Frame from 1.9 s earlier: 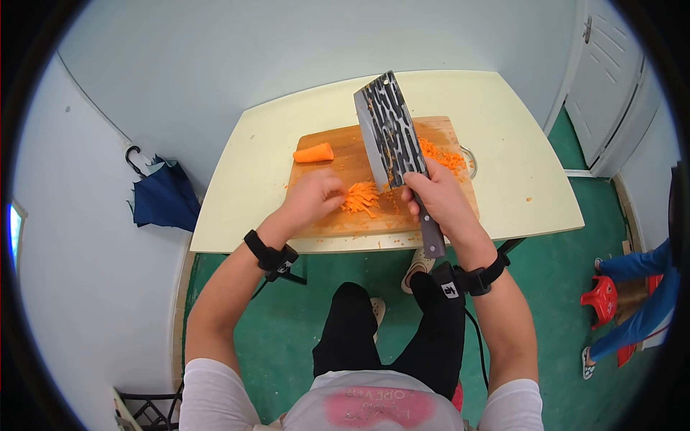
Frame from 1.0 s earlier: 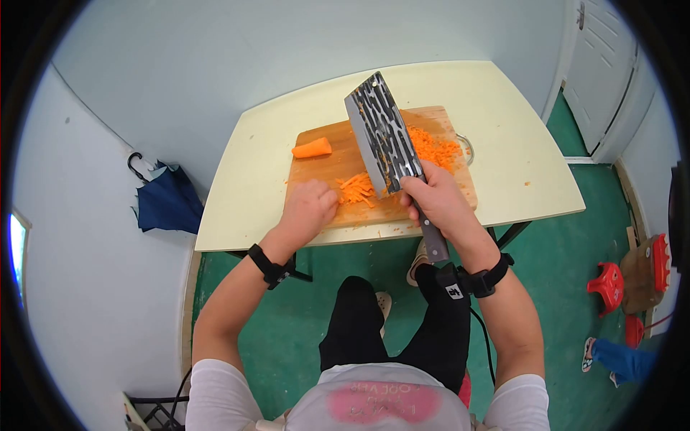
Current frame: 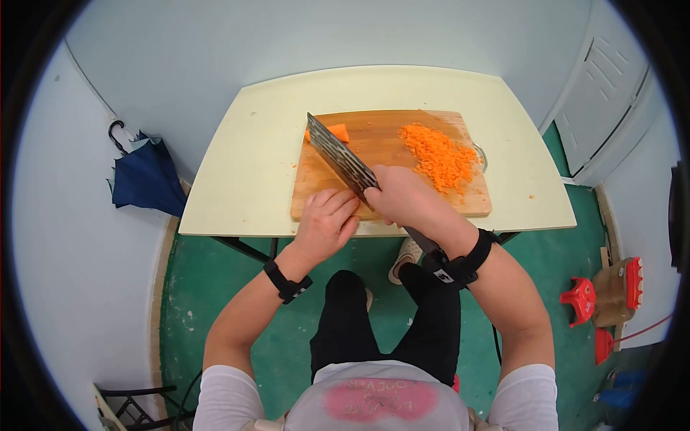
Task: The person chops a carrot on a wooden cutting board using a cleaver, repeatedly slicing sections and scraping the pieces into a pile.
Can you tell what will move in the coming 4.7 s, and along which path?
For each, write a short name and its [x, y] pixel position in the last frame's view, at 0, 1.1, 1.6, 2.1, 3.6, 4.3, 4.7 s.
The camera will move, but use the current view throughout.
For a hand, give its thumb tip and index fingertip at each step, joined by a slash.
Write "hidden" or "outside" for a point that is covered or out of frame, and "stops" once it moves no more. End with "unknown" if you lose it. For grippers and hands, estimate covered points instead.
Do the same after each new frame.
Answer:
cleaver with patterned blade: [349, 168] [387, 142] [425, 143] [448, 147] [411, 163] [344, 178] [343, 176]
left hand: [353, 218]/[357, 202] [358, 218]/[358, 196] [371, 190]/[368, 177] [387, 197]/[397, 163] [357, 213]/[359, 205] [361, 227]/[361, 207] [359, 228]/[360, 207]
right hand: [372, 192]/[378, 197] [411, 173]/[406, 174] [443, 179]/[435, 175] [461, 188]/[454, 182] [434, 200]/[428, 201] [377, 201]/[374, 196] [377, 198]/[379, 196]

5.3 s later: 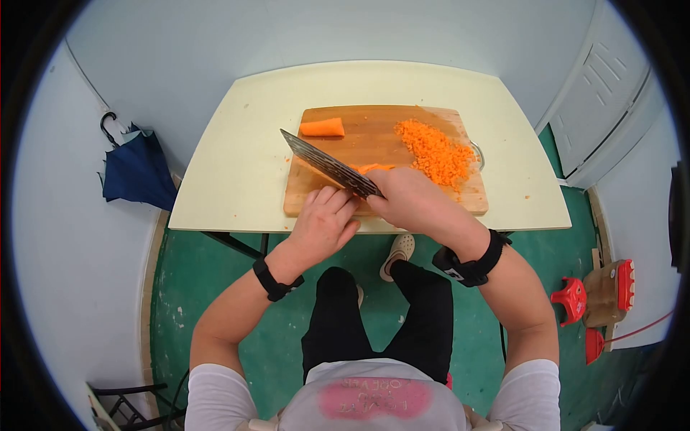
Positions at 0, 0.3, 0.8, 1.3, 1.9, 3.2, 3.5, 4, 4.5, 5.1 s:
cleaver with patterned blade: [337, 172] [333, 164] [418, 137] [442, 145] [408, 149] [400, 141] [388, 136] [386, 127] [409, 145] [389, 139]
bunch of carrot strips: [367, 171] [372, 173] [381, 175] [388, 174] [391, 178] [396, 180] [395, 180] [394, 180] [394, 181] [392, 187]
left hand: [354, 224]/[357, 201] [355, 227]/[359, 201] [367, 202]/[371, 175] [385, 186]/[391, 170] [390, 180]/[390, 171] [392, 178]/[390, 173] [393, 180]/[392, 175] [376, 177]/[374, 162] [388, 179]/[386, 174] [389, 179]/[389, 176]
right hand: [374, 197]/[375, 194] [367, 184]/[366, 179] [442, 177]/[435, 179] [455, 183]/[446, 175] [424, 176]/[423, 178] [418, 165]/[421, 166] [403, 165]/[408, 166] [382, 186]/[390, 182] [418, 170]/[418, 173] [407, 164]/[407, 168]

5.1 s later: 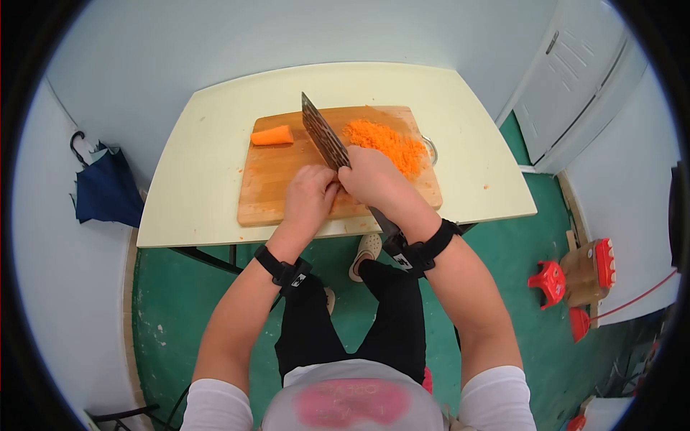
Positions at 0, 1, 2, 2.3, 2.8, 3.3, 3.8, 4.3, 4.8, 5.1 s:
bunch of carrot strips: [339, 191] [331, 181] [333, 185] [336, 187] [335, 187] [333, 189] [333, 190] [334, 190] [333, 188] [325, 188]
left hand: [335, 183]/[334, 180] [334, 190]/[326, 175] [330, 185]/[329, 179] [330, 184]/[328, 178] [329, 184]/[327, 178] [329, 189]/[326, 184] [328, 188]/[327, 183] [328, 187]/[326, 181] [326, 185]/[323, 181] [322, 179]/[320, 174]
right hand: [349, 167]/[351, 170] [355, 171]/[355, 174] [348, 177]/[353, 178] [344, 167]/[348, 171] [342, 173]/[346, 180] [342, 169]/[346, 174] [337, 177]/[342, 181] [345, 178]/[346, 181] [343, 166]/[346, 173] [356, 173]/[355, 175]

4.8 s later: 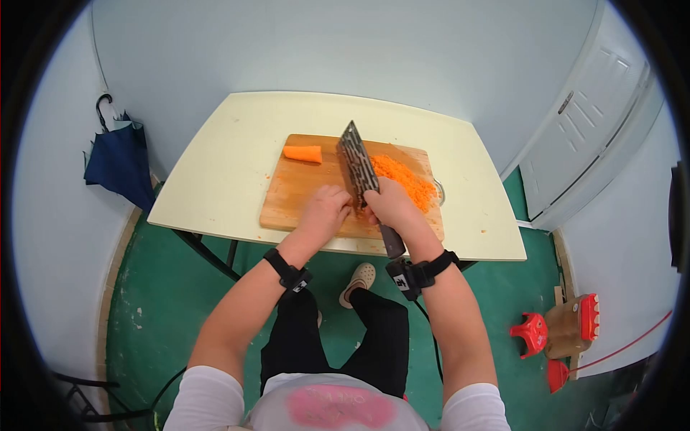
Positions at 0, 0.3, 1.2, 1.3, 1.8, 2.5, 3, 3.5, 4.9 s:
cleaver with patterned blade: [361, 172] [369, 174] [355, 174] [352, 175] [356, 175] [348, 173] [350, 180] [370, 166] [413, 181]
bunch of carrot strips: [354, 210] [346, 208] [349, 210] [350, 210] [342, 206] [346, 216] [345, 216] [340, 207] [348, 207]
left hand: [347, 207]/[345, 202] [345, 201]/[343, 196] [345, 212]/[344, 206] [346, 209]/[345, 203] [343, 209]/[339, 203] [343, 211]/[341, 206] [340, 210]/[338, 206] [328, 183]/[325, 173] [343, 194]/[346, 193]
right hand: [367, 192]/[367, 199] [378, 200]/[376, 202] [366, 200]/[367, 205] [368, 201]/[370, 204] [365, 199]/[364, 205] [357, 198]/[360, 202] [360, 205]/[360, 212] [379, 197]/[377, 203] [420, 217]/[411, 213]

